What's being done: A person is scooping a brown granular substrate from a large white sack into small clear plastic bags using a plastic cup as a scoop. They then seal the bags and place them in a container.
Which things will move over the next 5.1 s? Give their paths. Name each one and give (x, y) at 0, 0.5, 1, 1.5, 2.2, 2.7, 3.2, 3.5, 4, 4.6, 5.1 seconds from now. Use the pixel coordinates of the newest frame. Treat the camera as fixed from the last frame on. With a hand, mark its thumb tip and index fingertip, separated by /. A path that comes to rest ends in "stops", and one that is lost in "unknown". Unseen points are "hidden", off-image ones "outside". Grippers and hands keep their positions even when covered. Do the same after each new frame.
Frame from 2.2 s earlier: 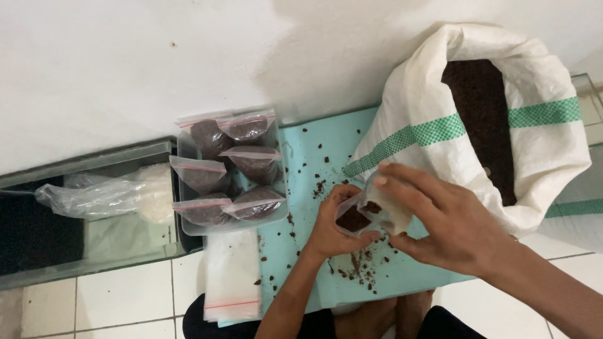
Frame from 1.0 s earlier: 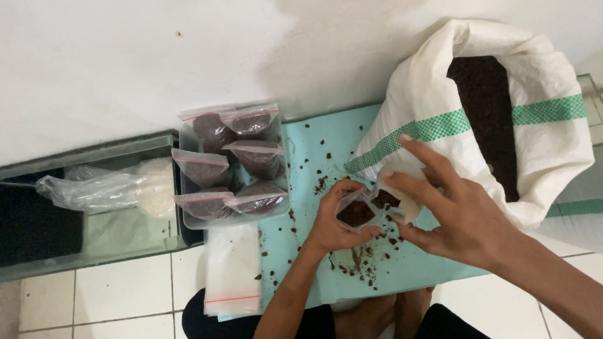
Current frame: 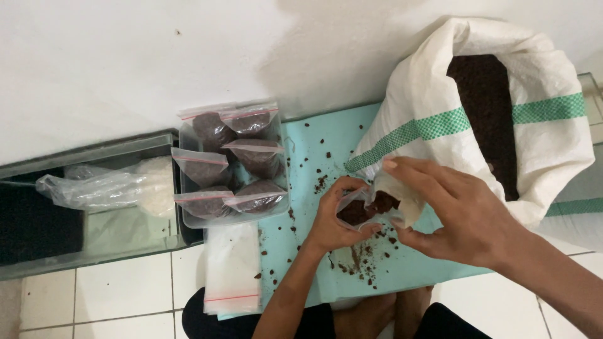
right hand: (390, 222)/(388, 166) (392, 223)/(393, 151) (392, 224)/(397, 157) (393, 217)/(396, 169) (389, 219)/(396, 174) (394, 216)/(404, 171) (390, 219)/(397, 172) (398, 228)/(402, 164) (393, 230)/(387, 177) stops

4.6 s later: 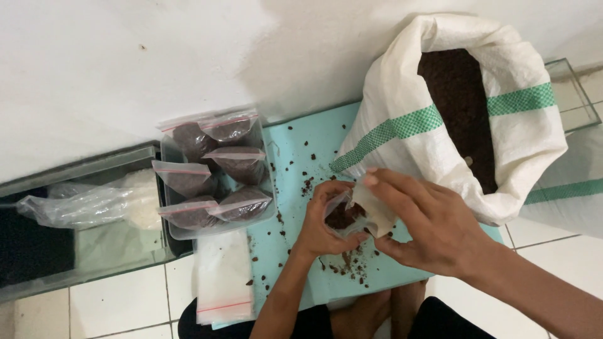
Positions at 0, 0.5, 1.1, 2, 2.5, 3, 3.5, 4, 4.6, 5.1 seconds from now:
translucent plastic cup: (375, 207) (383, 197) (378, 198) (369, 205) (376, 201) (377, 202) (374, 203) (375, 201) (371, 203) (369, 209)
right hand: (373, 228)/(370, 181) (378, 216)/(368, 179) (380, 224)/(364, 184) (372, 226)/(357, 175) (371, 225)/(361, 184) (375, 224)/(361, 186) (375, 226)/(359, 197) (380, 226)/(356, 196) (376, 228)/(366, 186) (375, 236)/(355, 188)

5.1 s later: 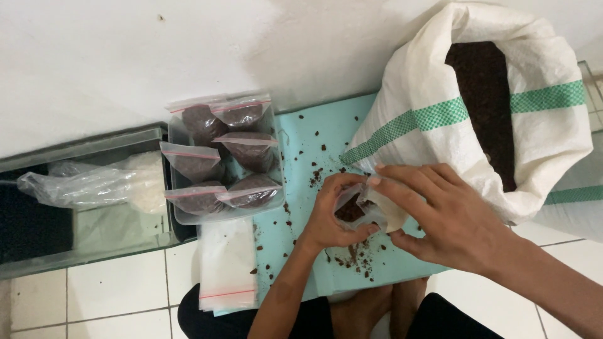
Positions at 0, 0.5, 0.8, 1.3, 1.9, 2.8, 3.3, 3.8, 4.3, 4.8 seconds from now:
left hand: (376, 225)/(364, 181) (375, 225)/(351, 166) (376, 228)/(363, 183) stops
right hand: (388, 230)/(374, 180) (389, 221)/(390, 180) (391, 226)/(381, 185) (386, 229)/(378, 192) (391, 225)/(377, 186) (388, 220)/(378, 189) (387, 224)/(373, 193) (391, 219)/(373, 195) (397, 222)/(374, 193) (392, 222)/(377, 200)

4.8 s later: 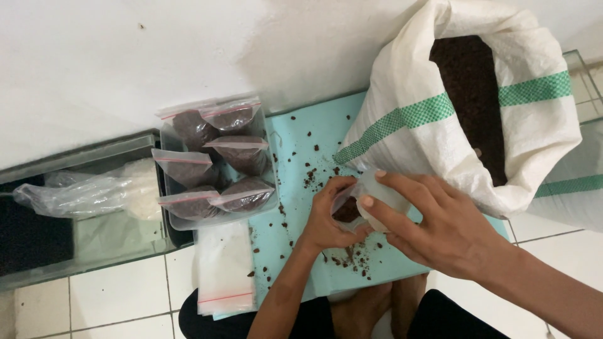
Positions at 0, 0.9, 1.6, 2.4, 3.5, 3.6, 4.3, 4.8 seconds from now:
translucent plastic cup: (383, 200) (387, 197) (393, 199) (482, 109) (479, 161) (490, 157) (469, 130) (458, 115)
small clear zip bag of substrate: (347, 209) (350, 209) (351, 209) (368, 219) (346, 202) (347, 202) (352, 205) (361, 209)
left hand: (371, 224)/(359, 184) (374, 227)/(361, 184) (374, 226)/(361, 185) (390, 238)/(366, 180) (369, 215)/(321, 188) (362, 217)/(318, 184) (384, 216)/(354, 172) (385, 222)/(345, 178)
right hand: (384, 223)/(368, 201) (387, 225)/(373, 204) (392, 225)/(375, 204) (484, 115)/(463, 84) (457, 152)/(437, 168) (459, 147)/(420, 147) (454, 160)/(426, 140) (453, 102)/(453, 87)

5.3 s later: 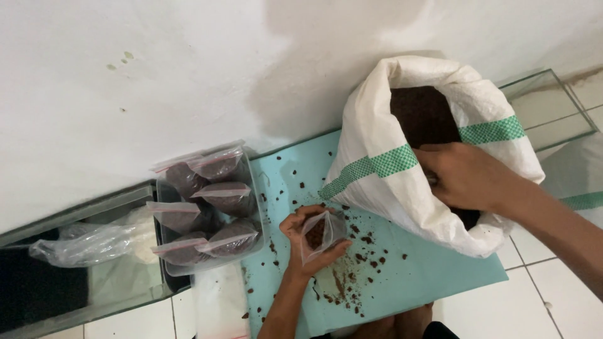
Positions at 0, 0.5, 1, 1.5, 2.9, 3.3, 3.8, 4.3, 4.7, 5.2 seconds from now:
translucent plastic cup: (429, 175) (435, 150) (414, 220) (371, 239) (347, 231) (351, 232) (346, 228) (347, 228) (347, 224) (357, 227)
small clear zip bag of substrate: (322, 234) (319, 230) (325, 230) (325, 234) (334, 238) stops
left hand: (348, 244)/(304, 220) (344, 243)/(300, 216) (348, 245)/(322, 195) (345, 239)/(323, 210) (354, 249)/(333, 212) (354, 250)/(333, 212) (354, 250)/(332, 212) (354, 249)/(334, 212) (353, 246)/(333, 210) (359, 251)/(339, 219)
right hand: (421, 183)/(405, 170) (428, 138)/(400, 131) (435, 208)/(393, 182) (375, 271)/(352, 207) (349, 254)/(344, 209) (348, 249)/(342, 210) (346, 247)/(348, 205) (349, 250)/(344, 205) (349, 249)/(354, 201) (355, 245)/(354, 201)

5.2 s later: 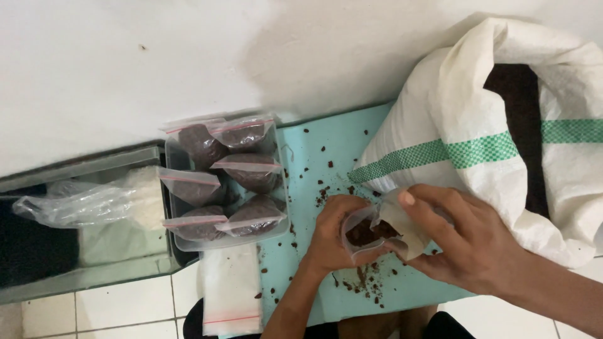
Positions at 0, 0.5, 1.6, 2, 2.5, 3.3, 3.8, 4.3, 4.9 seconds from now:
translucent plastic cup: (401, 225) (396, 221) (391, 222) (395, 221) (390, 232) (397, 223) (389, 224) (394, 229) (387, 229)
left hand: (390, 247)/(370, 209) (380, 244)/(361, 206) (379, 244)/(365, 205) (380, 251)/(367, 203) (381, 250)/(368, 203) (383, 245)/(366, 211) (376, 240)/(362, 205) (381, 244)/(366, 202) (376, 235)/(370, 199)
right hand: (391, 242)/(406, 197) (388, 244)/(395, 211) (387, 243)/(375, 222) (390, 239)/(381, 218) (380, 248)/(404, 222) (389, 242)/(385, 209) (384, 240)/(403, 220) (390, 250)/(383, 220) (386, 244)/(392, 217)

